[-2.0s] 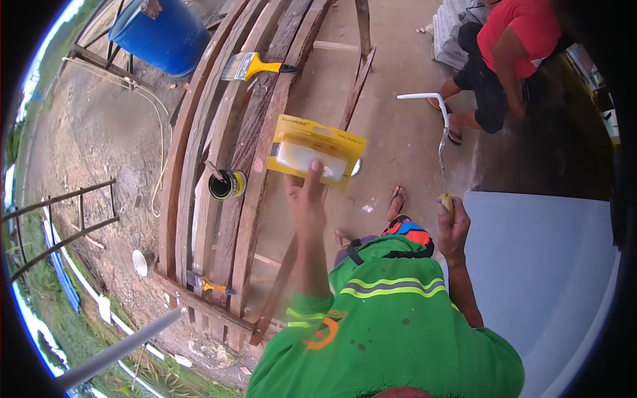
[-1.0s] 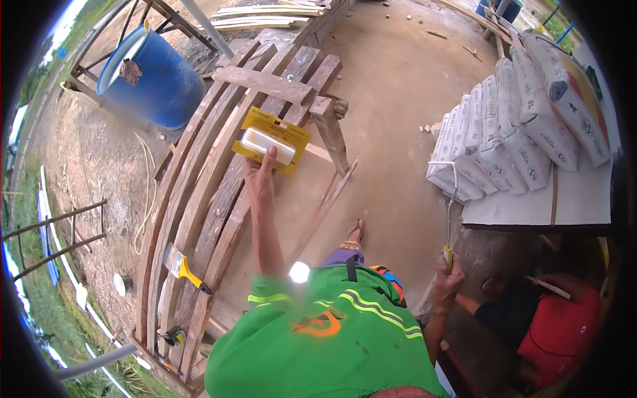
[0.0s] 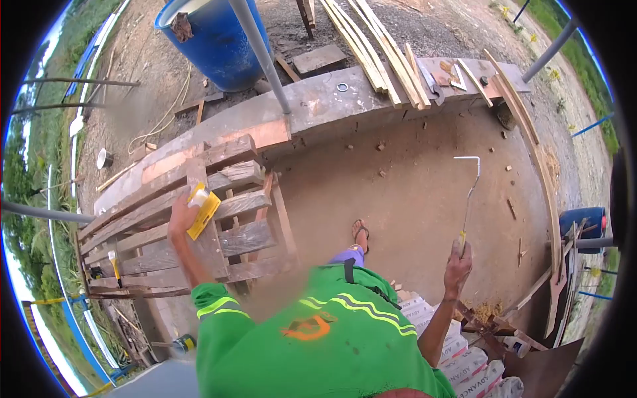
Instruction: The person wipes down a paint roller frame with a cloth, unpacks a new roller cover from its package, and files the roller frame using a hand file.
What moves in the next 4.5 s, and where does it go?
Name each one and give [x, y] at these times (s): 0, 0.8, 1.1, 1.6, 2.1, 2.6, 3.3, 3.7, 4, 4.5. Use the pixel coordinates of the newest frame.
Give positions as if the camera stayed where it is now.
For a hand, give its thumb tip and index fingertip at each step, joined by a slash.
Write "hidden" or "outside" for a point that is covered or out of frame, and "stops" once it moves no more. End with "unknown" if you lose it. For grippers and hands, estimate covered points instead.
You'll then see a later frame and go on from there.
paint roller frame with yellow handle: [468, 209] [378, 49] [328, 26] outside outside [205, 5] [193, 17] [193, 18] [197, 16] [209, 5]
left hand: [194, 203]/[191, 185] [177, 45]/[186, 55] [179, 58]/[180, 58] [181, 25]/[173, 28] [170, 20]/[177, 16] [183, 25]/[183, 20] [182, 17]/[186, 18] [184, 26]/[188, 26] [178, 23]/[180, 29] [174, 26]/[180, 24]
right hand: [455, 241]/[457, 240] [389, 62]/[393, 65] [339, 31]/[346, 30] outside [221, 3]/[225, 6] [214, 11]/[218, 8] [204, 21]/[201, 14] [206, 21]/[202, 15] [213, 14]/[206, 10] [231, 1]/outside

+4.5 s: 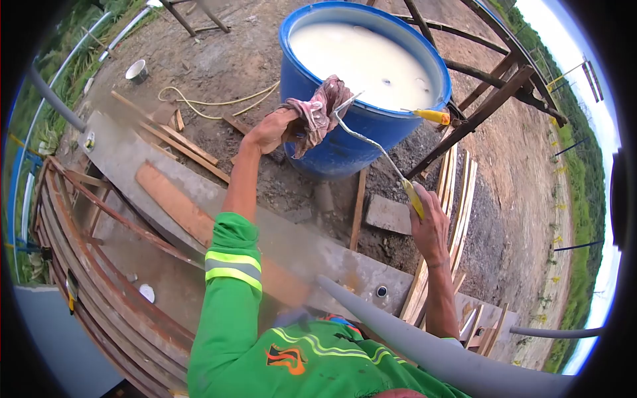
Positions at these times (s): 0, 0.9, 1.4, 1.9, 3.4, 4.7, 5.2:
paint roller frame with yellow handle: [386, 157] [386, 157] [359, 207] [380, 182] [369, 172] [366, 172] [353, 163]
stained pink cloth: [317, 114] [335, 102] [325, 112] [313, 119] [337, 115] [336, 112] [341, 110]
left hand: [301, 107]/[313, 110] [337, 123]/[333, 123] [310, 94]/[313, 101] [312, 145]/[313, 138] [347, 115]/[351, 109] [329, 106]/[340, 107] [348, 108]/[355, 102]
right hand: [414, 208]/[417, 185] [425, 190]/[420, 171] [405, 219]/[393, 207] [389, 221]/[381, 219] [366, 218]/[370, 217] [366, 217]/[372, 208] [351, 202]/[353, 202]

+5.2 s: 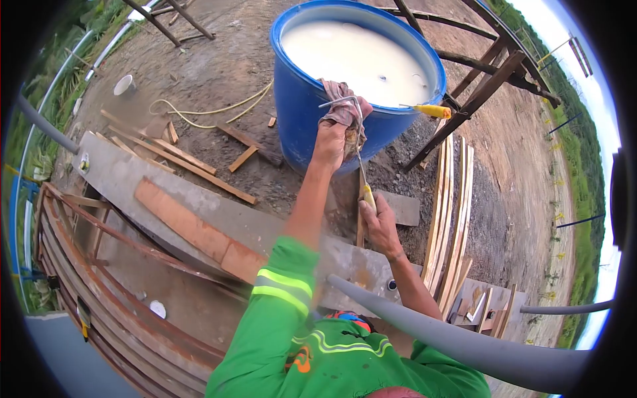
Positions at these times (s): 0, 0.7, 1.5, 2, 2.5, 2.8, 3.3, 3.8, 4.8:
paint roller frame with yellow handle: [360, 164] [358, 165] [362, 166] [386, 153] [447, 144] [448, 158] [438, 179] [433, 219] [306, 386]
stained pink cloth: [345, 112] [340, 113] [341, 113] [332, 114] [337, 116] [336, 108] [338, 104] [333, 112] [333, 112]
left hand: [353, 110]/[359, 104] [341, 105]/[353, 107] [349, 115]/[356, 113] [332, 122]/[335, 118] [335, 123]/[344, 122] [337, 104]/[330, 111] [333, 80]/[327, 70] [307, 235]/[297, 213] outside
right hand: [362, 204]/[363, 203] [377, 199]/[358, 211] [381, 195]/[362, 208] [388, 191]/[387, 194] [440, 183]/[435, 187] [445, 200]/[438, 200] [442, 223]/[428, 219] [438, 253]/[430, 254] [332, 393]/[333, 385]

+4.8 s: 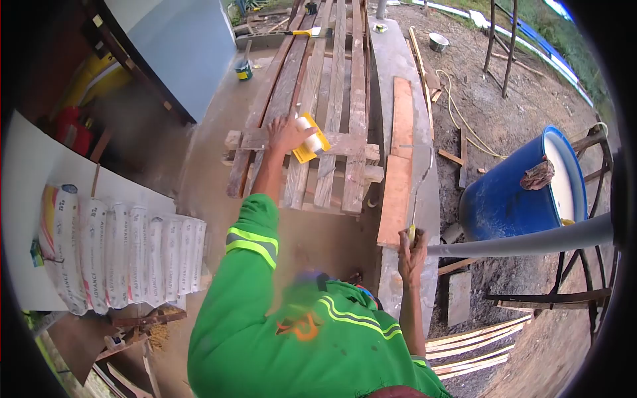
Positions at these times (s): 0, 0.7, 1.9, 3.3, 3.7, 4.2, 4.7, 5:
paint roller frame with yellow handle: [416, 199] [296, 129] [297, 122] stops
yellow roller cover package: [309, 138] [233, 169] [248, 113] [241, 122] [241, 124] [255, 146] [255, 156] [249, 138]
white roller cover: [310, 135] [235, 167] hidden hidden hidden hidden hidden hidden
left hand: [315, 131]/[292, 112] [219, 162]/[224, 167] [245, 129]/[235, 120] [253, 134]/[240, 125] [254, 140]/[220, 123] [266, 168]/[251, 135] [267, 177]/[250, 152] [265, 163]/[235, 135]
right hand: [403, 233]/[408, 233] [309, 147]/[316, 140] [262, 124]/[267, 100] [266, 138]/[260, 125] [270, 145]/[262, 131] [275, 167]/[270, 156] [272, 175]/[266, 165] [268, 167]/[263, 153]

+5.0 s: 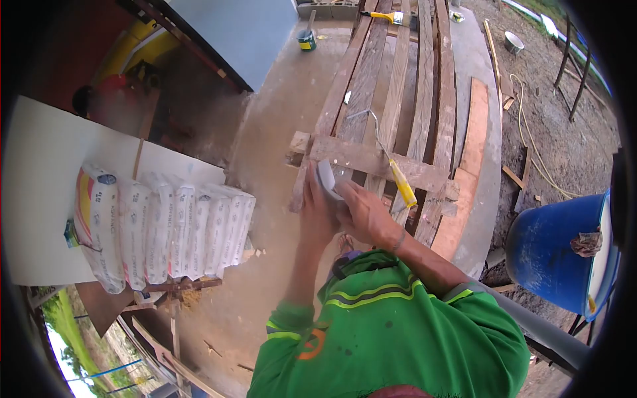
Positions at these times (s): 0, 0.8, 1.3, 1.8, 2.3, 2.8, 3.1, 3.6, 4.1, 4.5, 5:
paint roller frame with yellow handle: [384, 151] [384, 151] [384, 151] [384, 151] [384, 151] [384, 151] [384, 151] [384, 152] [371, 158] [365, 159] [367, 160]
yellow roller cover package: [328, 182] [336, 184] [338, 194] [336, 184] [339, 187] [338, 202] [333, 187] [338, 183] [333, 189] stops
white roller cover: hidden hidden [324, 192] [329, 192] [334, 191] [390, 147] [418, 179] [408, 195] [399, 214] [407, 207] [409, 203]
left hand: [340, 199]/[309, 165] [328, 195]/[322, 165] [305, 181]/[311, 166] [326, 189]/[321, 169] [331, 198]/[318, 175] [330, 195]/[321, 177] [318, 168]/[306, 156] [348, 177]/[331, 148] [312, 130]/[310, 112] [306, 127]/[308, 121] [297, 128]/[309, 117]
right hand: [345, 212]/[341, 194] [343, 212]/[336, 194] [359, 201]/[357, 176] [339, 191]/[340, 174] [340, 186]/[344, 180] [410, 129]/[414, 119] [421, 151]/[414, 147] [397, 192]/[405, 187] [384, 223]/[392, 201] [391, 215]/[399, 194] [393, 212]/[403, 191]

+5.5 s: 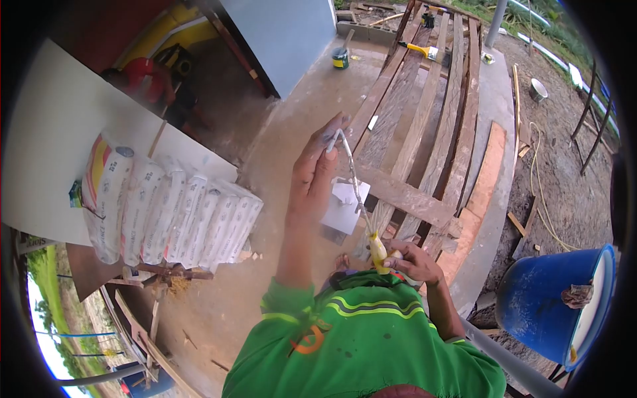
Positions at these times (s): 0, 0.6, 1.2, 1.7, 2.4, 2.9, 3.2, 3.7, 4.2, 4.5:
paint roller frame with yellow handle: [359, 199] [390, 234] [386, 235] [383, 236] [390, 246] [365, 237] [353, 229] [315, 257] [266, 334] [208, 335]
white roller cover: [393, 259] [439, 213] [436, 210] [436, 199] [422, 220] [411, 194] [408, 203] [437, 192] [362, 236] [267, 292]
left hand: [335, 145]/[345, 127] [376, 188]/[378, 186] [419, 210]/[427, 198] [401, 196]/[397, 181] [397, 219]/[389, 195] [346, 178]/[360, 168] [345, 177]/[354, 164] [307, 204]/[310, 189] [249, 297]/[253, 289] [227, 311]/[229, 306]
right hand: [383, 264]/[378, 254] [437, 224]/[441, 173] [434, 223]/[441, 146] [433, 220]/[462, 132] [420, 231]/[425, 213] [435, 205]/[433, 186] [434, 208]/[428, 188] [455, 203]/[449, 191] [352, 249]/[347, 228] [261, 302]/[258, 296]

